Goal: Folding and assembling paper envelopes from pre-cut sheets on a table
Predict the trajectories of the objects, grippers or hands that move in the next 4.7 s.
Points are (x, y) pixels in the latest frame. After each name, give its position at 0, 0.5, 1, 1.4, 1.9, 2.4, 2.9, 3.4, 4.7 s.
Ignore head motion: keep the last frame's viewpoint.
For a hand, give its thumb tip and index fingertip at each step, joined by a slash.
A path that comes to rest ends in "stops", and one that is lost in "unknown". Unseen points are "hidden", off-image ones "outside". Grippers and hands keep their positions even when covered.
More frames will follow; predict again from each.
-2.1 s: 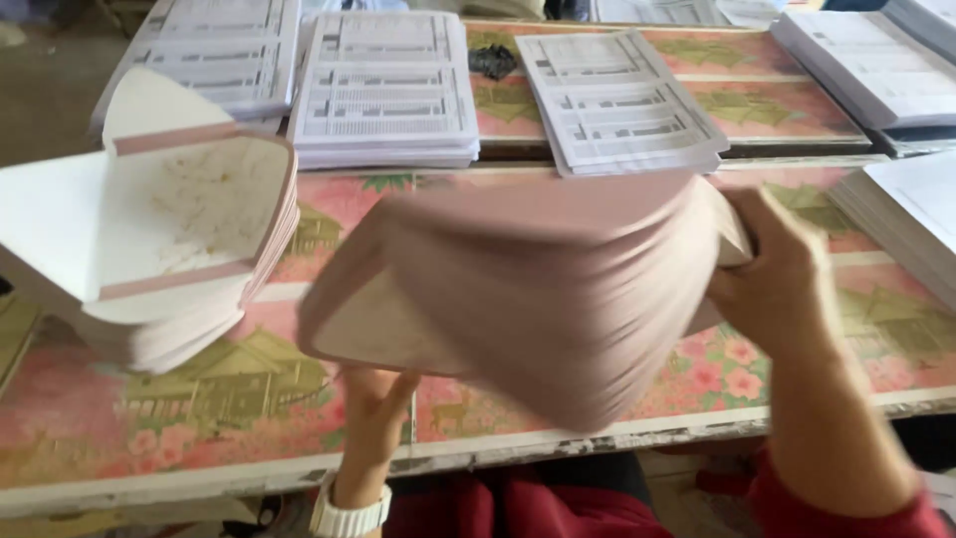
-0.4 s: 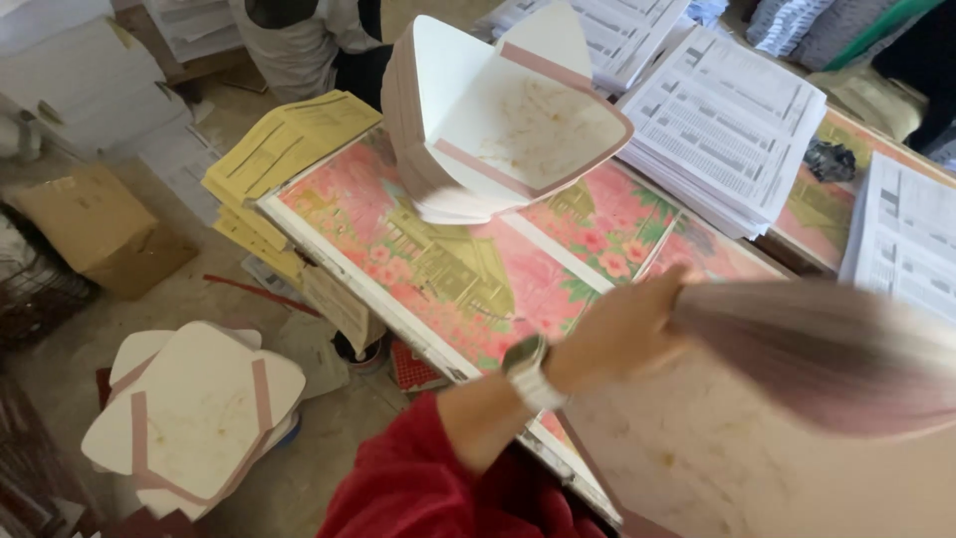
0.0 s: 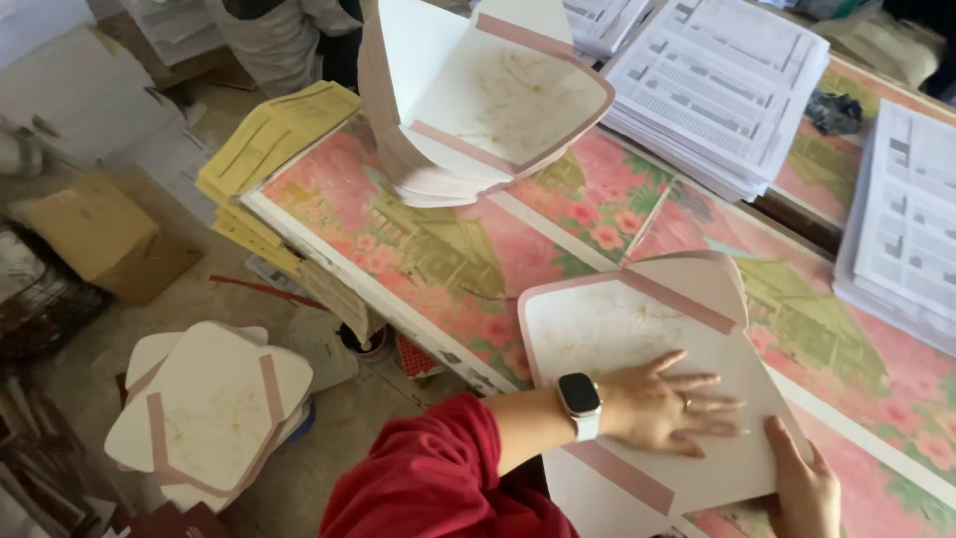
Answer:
pink and white envelope blank: hidden hidden (639, 377) (645, 361) (635, 359) (635, 347) (619, 365) (620, 362) (601, 354)
left hand: (709, 457)/(757, 432) (699, 432)/(715, 423) (694, 437)/(720, 421) (695, 424)/(701, 414) (677, 369)/(642, 359) (670, 346)/(633, 353) (671, 351)/(643, 360) (666, 350)/(645, 361) (696, 436)/(718, 429)
right hand: (770, 421)/(768, 443) (760, 418)/(777, 418) (808, 444)/(813, 432) (753, 373)/(760, 346) (698, 374)/(711, 337) (720, 348)/(709, 340) (695, 400)/(682, 399) (672, 445)/(664, 458) (815, 433)/(810, 410)

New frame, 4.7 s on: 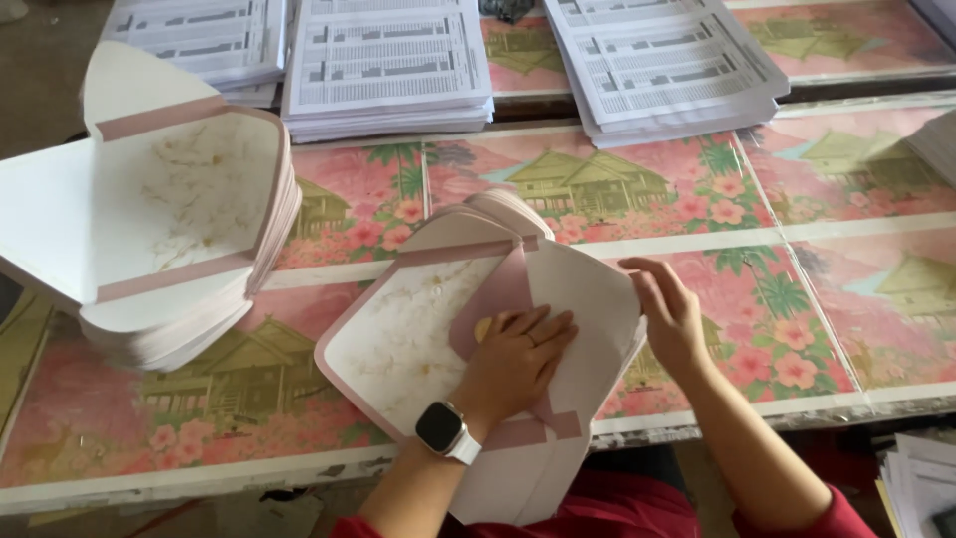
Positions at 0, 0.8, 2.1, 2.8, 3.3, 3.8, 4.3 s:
pink and white envelope blank: (448, 351) (434, 349) (440, 333) (439, 357) (421, 352) (413, 344) (414, 337)
pink and white envelope blank: (560, 329) (518, 335) (513, 330) (516, 335) (490, 328) (468, 329) (476, 314)
pink and white envelope blank: hidden hidden hidden hidden (563, 340) (538, 345) (524, 336)
left hand: (562, 354)/(574, 334) (511, 308)/(488, 320) (492, 303)/(471, 334) (498, 307)/(479, 300) (541, 358)/(546, 361) (550, 361)/(557, 340) (504, 310)/(478, 329)
right hand: (633, 281)/(620, 264) (532, 297)/(517, 275) (546, 352)/(545, 363) (574, 381)/(575, 387) (618, 307)/(621, 280) (571, 275)/(562, 243) (547, 265)/(531, 251)

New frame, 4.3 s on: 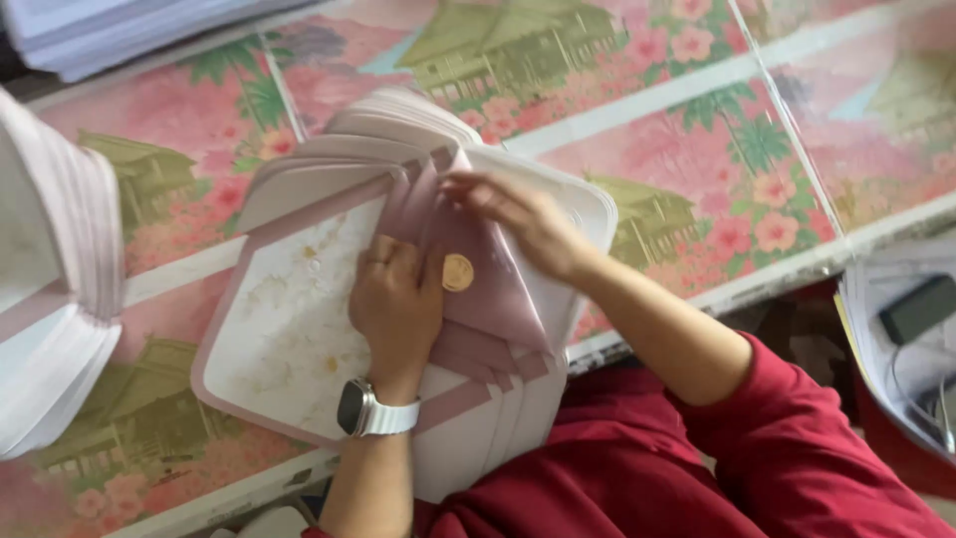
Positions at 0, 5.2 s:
pink and white envelope blank: (336, 314) (323, 284)
left hand: (439, 247)/(414, 278) (414, 212)/(414, 218)

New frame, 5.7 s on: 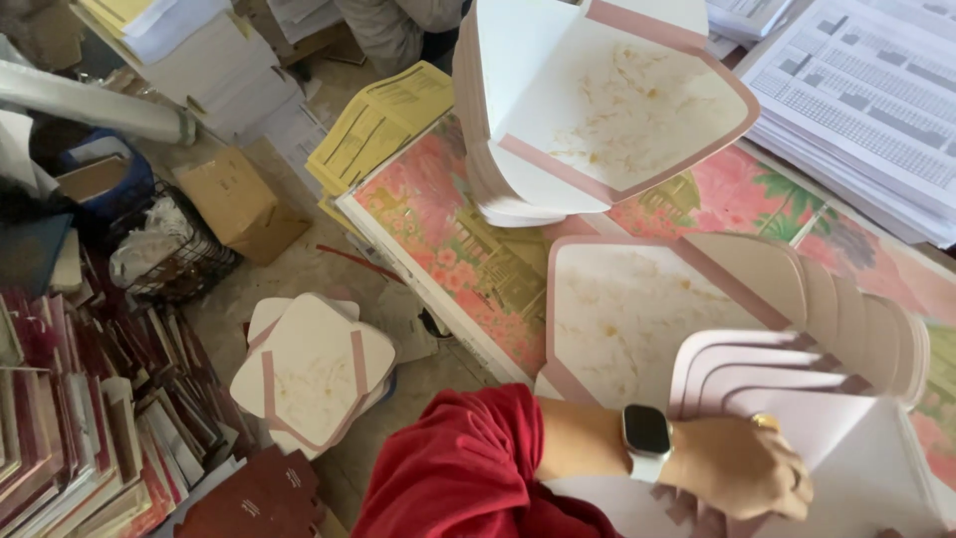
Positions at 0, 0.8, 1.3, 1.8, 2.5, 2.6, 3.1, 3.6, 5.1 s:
pink and white envelope blank: (657, 359) (638, 335) (652, 332) (642, 330) (627, 330) (631, 335) (682, 377) outside hidden
pink and white envelope blank: (784, 433) (767, 417) (766, 391) hidden hidden hidden hidden hidden hidden
pink and white envelope blank: (874, 471) (822, 472) (776, 450) (777, 451) (778, 440) (781, 447) (808, 447) hidden hidden
pink and white envelope blank: hidden hidden hidden hidden hidden hidden hidden (767, 469) (771, 446)
left hand: (768, 505)/(767, 511) (774, 498)/(784, 496) (790, 422)/(749, 409) (778, 402)/(741, 406) (772, 398)/(746, 405) (777, 397)/(747, 402) (782, 471)/(710, 516) (803, 516)/(813, 512) (773, 500)/(810, 505)

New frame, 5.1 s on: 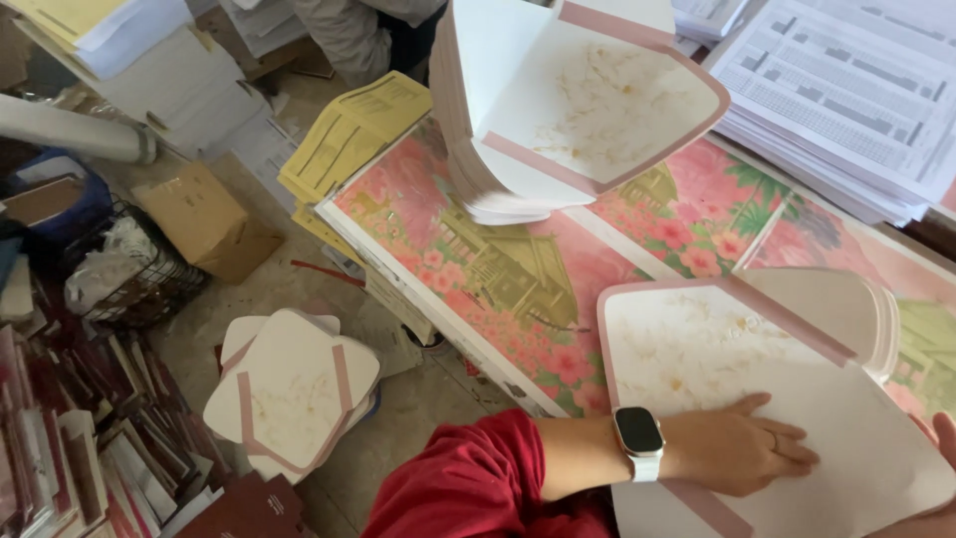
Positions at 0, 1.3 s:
pink and white envelope blank: (769, 418) (750, 420)
left hand: (772, 473)/(807, 475) (770, 381)/(729, 393)
right hand: outside/(950, 417) (838, 413)/(835, 388)

